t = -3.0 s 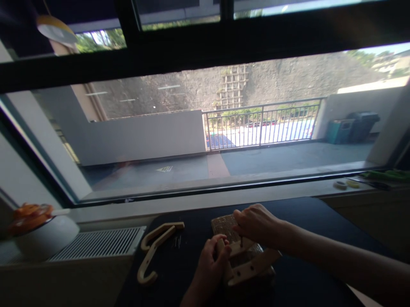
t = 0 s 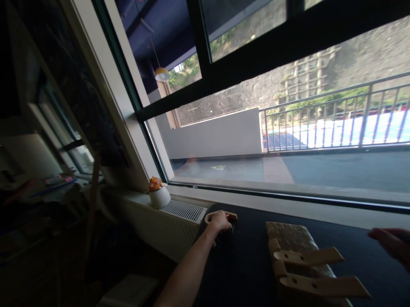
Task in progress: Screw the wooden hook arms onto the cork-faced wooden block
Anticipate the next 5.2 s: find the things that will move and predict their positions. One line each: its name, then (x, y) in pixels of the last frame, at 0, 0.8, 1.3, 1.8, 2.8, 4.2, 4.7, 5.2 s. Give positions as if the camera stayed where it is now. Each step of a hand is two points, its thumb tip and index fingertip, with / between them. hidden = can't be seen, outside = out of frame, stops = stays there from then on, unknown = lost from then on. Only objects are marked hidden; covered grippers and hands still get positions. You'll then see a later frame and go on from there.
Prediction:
black-handled screwdriver: hidden hidden (335, 233) (335, 243) (311, 241) (308, 240) (308, 239) (339, 249)
left hand: (230, 229)/(231, 227) (230, 224)/(230, 226) (285, 245)/(287, 248) (287, 253)/(291, 257) (288, 258)/(292, 259) stops

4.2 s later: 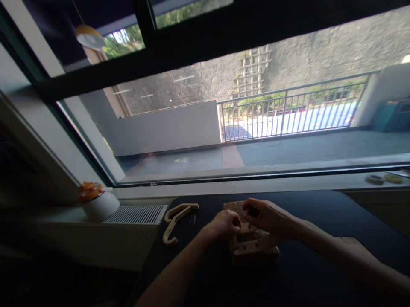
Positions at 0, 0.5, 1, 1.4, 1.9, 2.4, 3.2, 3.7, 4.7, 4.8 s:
black-handled screwdriver: (252, 212) (253, 212) (271, 212) (275, 214) (272, 217) (273, 218) (275, 203) (256, 216) (249, 218) (249, 218)
left hand: (240, 232)/(241, 230) (240, 231)/(241, 230) (241, 232)/(242, 230) (241, 228)/(243, 227) (240, 223)/(249, 220) (242, 222)/(248, 220) (250, 228)/(242, 229) (247, 241)/(239, 230) (229, 230)/(229, 223) (230, 231)/(230, 224)
right hand: (245, 216)/(244, 213) (246, 196)/(250, 200) (262, 215)/(263, 219) (264, 219)/(265, 218) (266, 224)/(263, 223) (267, 225)/(264, 225) (259, 190)/(261, 195) (249, 206)/(251, 210) (243, 209)/(247, 215) (242, 209)/(246, 216)

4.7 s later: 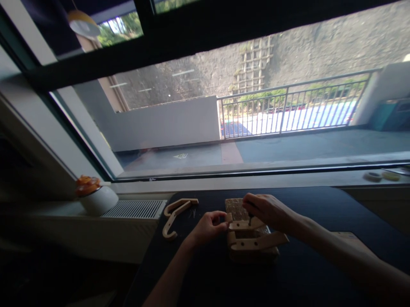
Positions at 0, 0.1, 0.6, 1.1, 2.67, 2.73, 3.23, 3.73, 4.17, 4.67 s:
black-handled screwdriver: (250, 212) (250, 212) (247, 213) (247, 211) (246, 211) (245, 209) (253, 205) (265, 211) (278, 218) (273, 221)
small metal screw: hidden hidden hidden hidden hidden hidden hidden (233, 207) (246, 210) (244, 209)
left hand: (229, 224)/(229, 218) (230, 225)/(230, 219) (232, 228)/(233, 222) (231, 228)/(234, 221) (230, 226)/(233, 220) (230, 226)/(233, 220) (208, 209)/(213, 209) (228, 213)/(224, 200) (240, 200)/(240, 200) (245, 200)/(246, 200)
right hand: (244, 203)/(247, 210) (243, 204)/(247, 211) (242, 210)/(246, 213) (249, 209)/(248, 211) (239, 204)/(249, 205) (241, 206)/(247, 206) (246, 199)/(252, 203) unknown

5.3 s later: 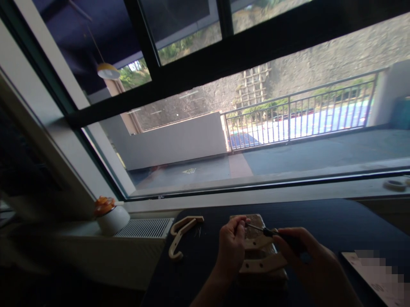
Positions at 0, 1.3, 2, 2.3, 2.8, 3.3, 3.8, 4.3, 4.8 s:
black-handled screwdriver: (270, 233) hidden hidden (269, 248) (278, 243) (287, 252) (269, 260) (253, 255) (274, 251)
small metal screw: (245, 223) (240, 222) (243, 213) (248, 212) hidden hidden hidden hidden hidden
left hand: (245, 221)/(250, 218) (242, 224)/(244, 224) (248, 218)/(250, 221) (251, 217)/(254, 221) (238, 220)/(239, 220) (240, 225)/(242, 225) (229, 264)/(230, 258) (236, 268)/(237, 261) (237, 228)/(241, 226)

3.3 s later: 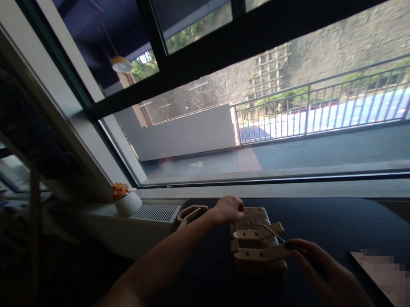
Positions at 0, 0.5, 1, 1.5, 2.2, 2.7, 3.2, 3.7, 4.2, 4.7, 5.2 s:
black-handled screwdriver: (288, 245) (269, 250) (253, 244) (275, 242) (279, 245) (284, 248) (286, 247) (283, 246) (285, 248) (283, 237) (266, 230)
left hand: (243, 215)/(244, 215) (229, 249)/(231, 245) (236, 254)/(238, 249) (238, 218)/(243, 217) (247, 232)/(246, 235) (246, 234)/(248, 234) (250, 232)/(250, 233) (247, 235)/(248, 234) (248, 234)/(249, 235) (248, 224)/(245, 231) (241, 235)/(242, 231)
right hand: (294, 254)/(289, 242) (267, 250)/(261, 250) (252, 244)/(248, 246) (272, 243)/(266, 240) (280, 247)/(273, 244) (284, 248)/(277, 243) (285, 248)/(279, 242) (282, 249)/(276, 243) (284, 250)/(279, 244) (280, 241)/(279, 237) (263, 231)/(263, 228)

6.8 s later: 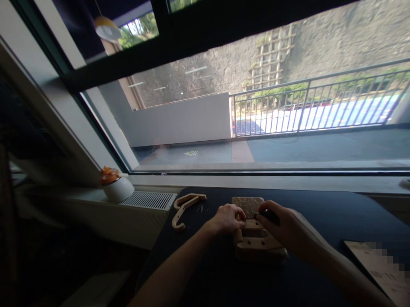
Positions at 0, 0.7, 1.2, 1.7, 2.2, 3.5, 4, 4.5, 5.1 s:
black-handled screwdriver: (265, 214) (247, 205) (246, 206) stops
right hand: (260, 215)/(259, 215) (246, 210)/(245, 214) (251, 209)/(245, 212) (241, 206)/(245, 206) (236, 201)/(242, 205) (240, 206)/(245, 205) (243, 207)/(243, 206) stops

